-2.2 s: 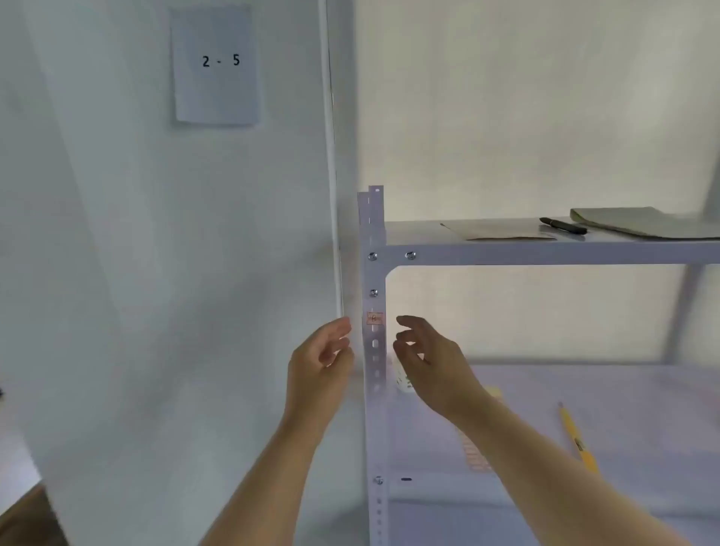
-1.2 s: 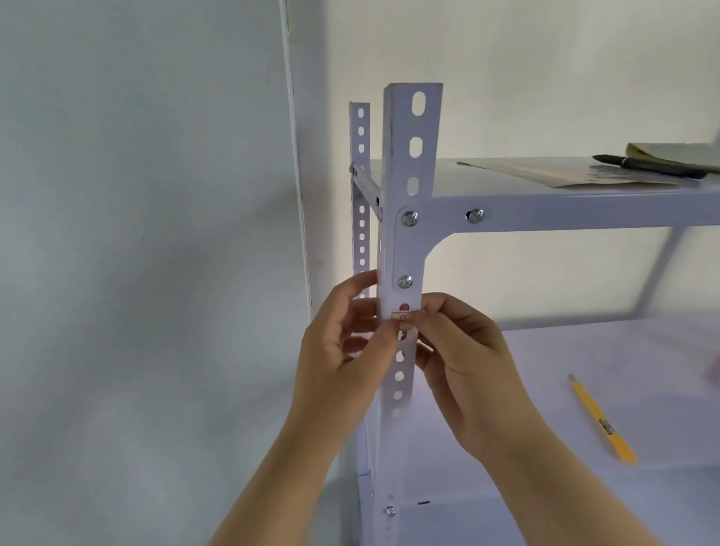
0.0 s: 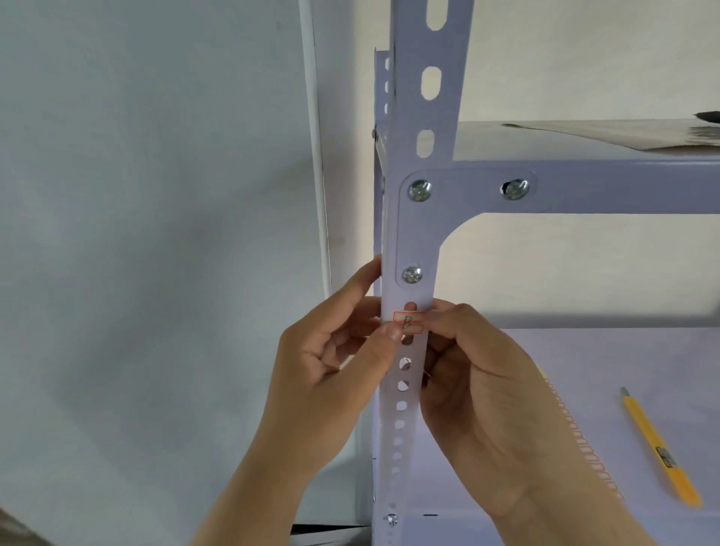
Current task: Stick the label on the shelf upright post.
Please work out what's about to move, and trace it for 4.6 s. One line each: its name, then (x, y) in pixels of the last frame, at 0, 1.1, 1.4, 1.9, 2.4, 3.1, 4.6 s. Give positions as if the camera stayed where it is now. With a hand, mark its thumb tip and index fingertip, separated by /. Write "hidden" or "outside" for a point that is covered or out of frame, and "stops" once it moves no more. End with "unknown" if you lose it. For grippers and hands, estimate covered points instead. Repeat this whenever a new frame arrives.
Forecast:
small red-bordered label marked B: (407, 322) (407, 322) (407, 322) (407, 322) (407, 322) (406, 321) (424, 346)
left hand: (392, 323)/(381, 254) (392, 324)/(384, 256) (392, 328)/(385, 260) (396, 323)/(384, 254) (397, 327)/(387, 256) (400, 326)/(385, 256) (411, 348)/(399, 311)
right hand: (403, 325)/(376, 310) (400, 329)/(376, 320) (404, 332)/(375, 320) (424, 325)/(427, 318) (429, 308)/(433, 328) (432, 319)/(428, 318) (429, 351)/(433, 354)

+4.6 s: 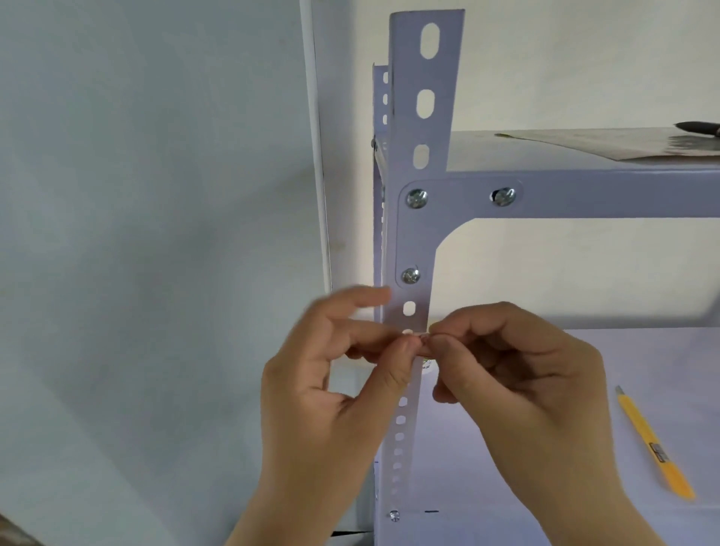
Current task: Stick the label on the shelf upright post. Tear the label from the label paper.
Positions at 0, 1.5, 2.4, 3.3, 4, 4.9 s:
small red-bordered label marked B: (423, 340) (428, 346) (458, 328) (491, 309) hidden hidden
left hand: (411, 342)/(400, 308) (416, 343)/(435, 356) (452, 332)/(478, 324) (507, 382)/(521, 362) (497, 404)/(481, 383) (510, 400)/(470, 368)
right hand: (427, 345)/(431, 346) (434, 335)/(429, 354) (459, 338)/(462, 328) (499, 311)/(492, 311) (451, 314)/(439, 311) (546, 385)/(548, 368)

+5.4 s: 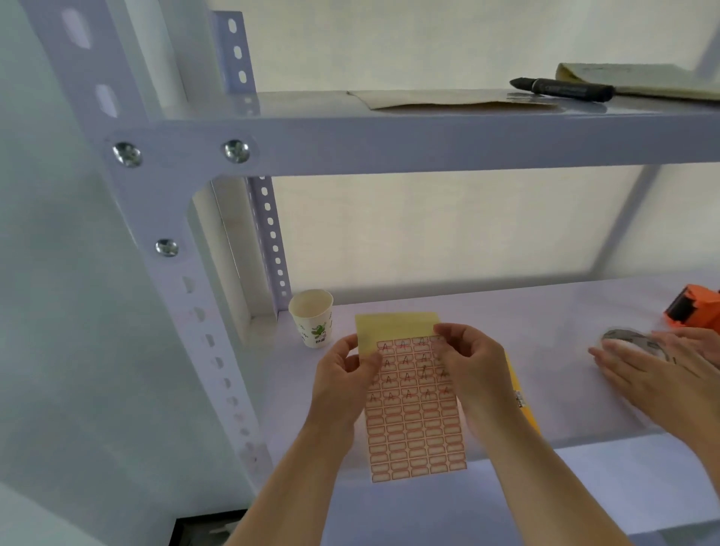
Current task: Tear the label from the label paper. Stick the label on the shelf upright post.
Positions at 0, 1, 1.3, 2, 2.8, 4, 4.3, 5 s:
yellow-backed sheet of red labels: (409, 397) (418, 385) (420, 387) (427, 391) (410, 423) stops
small red-bordered label marked A: hidden hidden hidden hidden (413, 338) (406, 412) (339, 412) (144, 328)
left hand: (380, 351)/(378, 338) (398, 331)/(421, 337) (397, 331)/(411, 335) (400, 333)/(412, 340) (373, 347)/(360, 334) (388, 406)/(404, 418) (318, 415)/(336, 412) (136, 326)/(143, 329)
right hand: (438, 340)/(433, 329) (402, 336)/(409, 333) (402, 332)/(408, 336) (404, 329)/(409, 342) (420, 337)/(419, 347) (422, 405)/(416, 413) (363, 411)/(348, 427) (172, 331)/(134, 336)

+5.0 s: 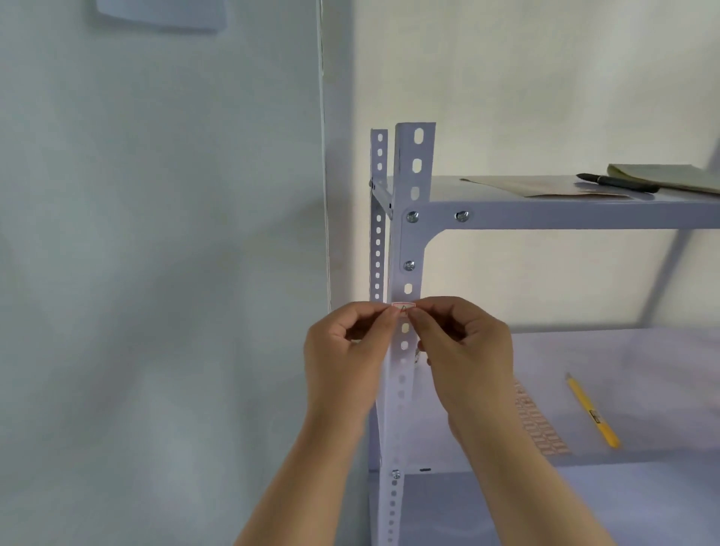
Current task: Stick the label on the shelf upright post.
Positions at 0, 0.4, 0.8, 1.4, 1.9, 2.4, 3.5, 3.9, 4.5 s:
left hand: (394, 308)/(399, 310) (392, 305)/(395, 298) (400, 301)/(397, 296) (401, 298)/(395, 296) (392, 302)/(389, 294) (398, 283)/(388, 291) (398, 304)/(388, 288) (397, 295)/(390, 291) (401, 308)/(391, 289)
right hand: (416, 311)/(407, 310) (414, 300)/(420, 292) (418, 301)/(428, 297) (415, 296)/(425, 292) (415, 301)/(418, 294) (411, 289)/(417, 301) (412, 304)/(414, 302) (409, 289)/(414, 304) (411, 304)/(412, 300)

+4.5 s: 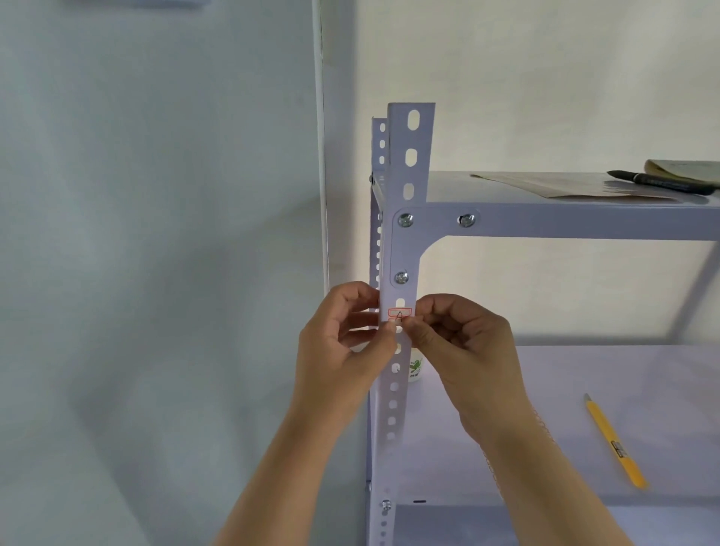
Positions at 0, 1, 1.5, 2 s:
left hand: (393, 325)/(382, 302) (388, 327)/(380, 314) (380, 335)/(380, 310) (375, 351)/(378, 336)
right hand: (405, 322)/(405, 319) (409, 323)/(406, 320) (416, 340)/(405, 321) (449, 356)/(429, 333)

